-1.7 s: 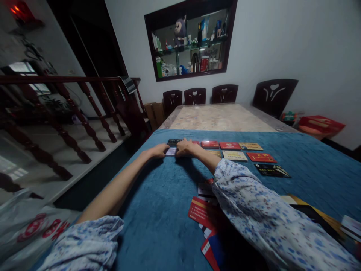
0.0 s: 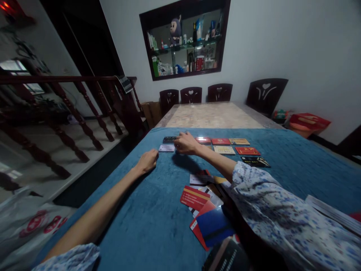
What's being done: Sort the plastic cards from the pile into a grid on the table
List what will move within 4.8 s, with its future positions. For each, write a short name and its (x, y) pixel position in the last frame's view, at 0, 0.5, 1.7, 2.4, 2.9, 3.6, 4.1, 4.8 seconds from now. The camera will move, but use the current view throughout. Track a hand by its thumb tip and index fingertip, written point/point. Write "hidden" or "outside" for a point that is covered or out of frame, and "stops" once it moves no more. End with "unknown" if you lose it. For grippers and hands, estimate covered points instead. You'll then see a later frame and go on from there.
red card with gold stripe: (195, 198) (195, 198) (187, 186) (185, 178) (182, 172) (182, 165) (183, 168) (179, 171)
left hand: (156, 157)/(158, 159) (167, 167)/(169, 171) (185, 194)/(186, 183) (177, 178)/(179, 180) (173, 170)/(176, 174) (174, 174)/(178, 174) (171, 172)/(176, 164) (170, 173)/(175, 168)
right hand: (178, 147)/(177, 149) (187, 156)/(186, 158) (188, 175)/(187, 176) (190, 181)/(185, 176) (190, 175)/(190, 176) (188, 164)/(185, 162) (186, 164)/(181, 163) (187, 170)/(181, 166)

